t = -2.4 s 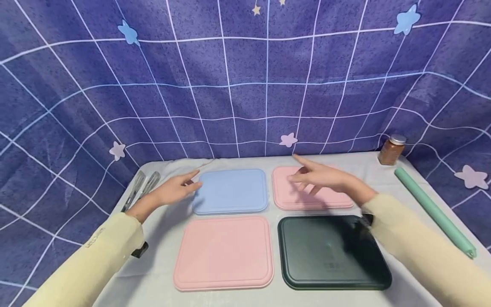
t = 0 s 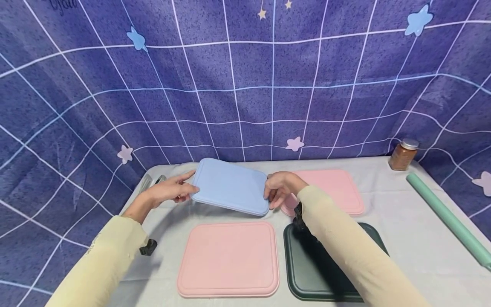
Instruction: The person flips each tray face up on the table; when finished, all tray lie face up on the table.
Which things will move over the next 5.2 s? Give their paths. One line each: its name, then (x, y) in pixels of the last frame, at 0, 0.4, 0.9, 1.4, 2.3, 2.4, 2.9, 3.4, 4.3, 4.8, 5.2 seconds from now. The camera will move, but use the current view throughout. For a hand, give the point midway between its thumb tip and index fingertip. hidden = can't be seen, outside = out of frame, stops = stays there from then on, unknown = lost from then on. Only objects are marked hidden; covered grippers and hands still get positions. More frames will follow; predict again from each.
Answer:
light blue tray: (230, 187) (231, 181) (234, 178) (236, 177) (247, 176) (248, 177) (252, 176) (262, 167) (256, 166) (250, 168) (245, 172)
left hand: (193, 178) (195, 171) (201, 163) (204, 161) (222, 155) (224, 155) (232, 155) (225, 167) (213, 178) (205, 178) (198, 176)
right hand: (261, 198) (260, 194) (259, 193) (259, 187) (222, 139) (224, 139) (232, 138) (260, 127) (281, 137) (279, 144) (280, 157)

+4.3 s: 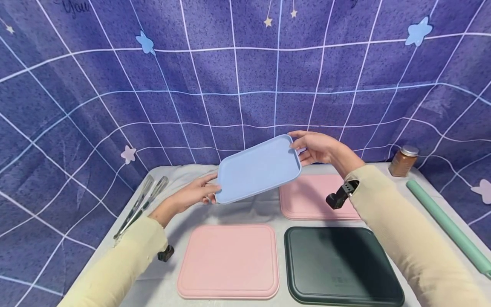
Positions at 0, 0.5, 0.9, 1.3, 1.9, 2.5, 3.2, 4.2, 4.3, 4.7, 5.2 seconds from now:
light blue tray: (259, 169) (253, 171) (247, 174) (247, 177) (241, 186) (236, 192) (234, 197) stops
left hand: (216, 180) (208, 179) (201, 177) (200, 179) (196, 187) (193, 196) (192, 201) stops
right hand: (284, 141) (281, 147) (282, 160) (281, 166) (274, 179) (268, 186) (266, 189) stops

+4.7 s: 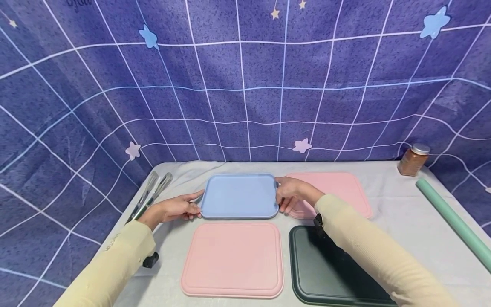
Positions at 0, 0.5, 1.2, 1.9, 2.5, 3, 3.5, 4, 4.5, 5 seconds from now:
left hand: (197, 200) (198, 200) (198, 200) (220, 172) (276, 190) (281, 202) (282, 200) (282, 199) (283, 195) (285, 187)
right hand: (272, 189) (271, 189) (272, 189) (316, 180) (363, 193) (357, 190) stops

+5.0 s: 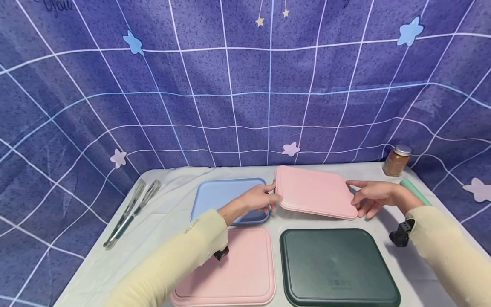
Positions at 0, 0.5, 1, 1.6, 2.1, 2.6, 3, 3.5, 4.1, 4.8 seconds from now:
pink tray: (315, 193) (312, 189) (314, 186) (315, 185) (317, 185) (319, 187) (324, 185) (338, 177) (349, 167) (333, 171)
left hand: (275, 190) (274, 183) (281, 176) (284, 174) (285, 175) (289, 172) (298, 171) (291, 177) (279, 185) (279, 183)
right hand: (345, 193) (340, 192) (340, 193) (318, 160) (280, 157) (284, 156) (292, 152) (314, 136) (367, 131) unknown

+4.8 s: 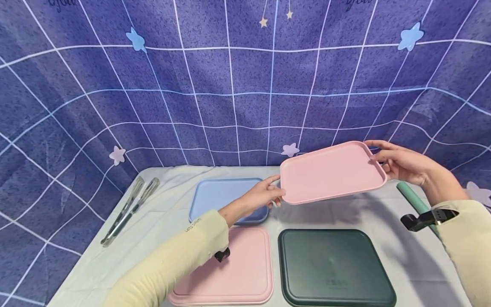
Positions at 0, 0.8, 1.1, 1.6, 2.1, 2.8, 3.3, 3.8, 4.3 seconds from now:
pink tray: (332, 172) (322, 185) (320, 191) (316, 196) stops
left hand: (279, 183) (273, 182) (272, 187) (270, 194) (269, 197) (269, 195) (269, 196) (246, 193) (185, 221)

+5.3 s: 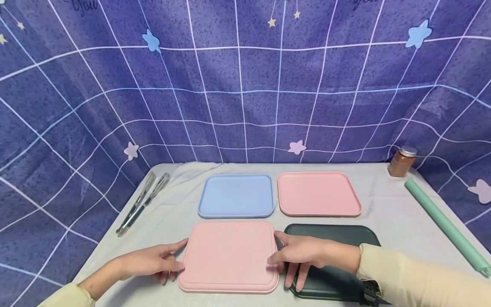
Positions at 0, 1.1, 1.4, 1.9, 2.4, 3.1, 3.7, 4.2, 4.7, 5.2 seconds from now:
pink tray: (229, 256) (228, 257) (224, 253) (221, 243) (222, 235) (225, 233) (242, 232) (256, 231) (275, 230) (259, 220)
left hand: (180, 252) (177, 250) (174, 241) (176, 227) (184, 217) (190, 217) (218, 214) (240, 214) (214, 215) (204, 221)
right hand: (266, 246) (265, 250) (264, 249) (261, 246) (255, 248) (238, 207) (222, 185) (247, 182) (291, 185) (295, 192)

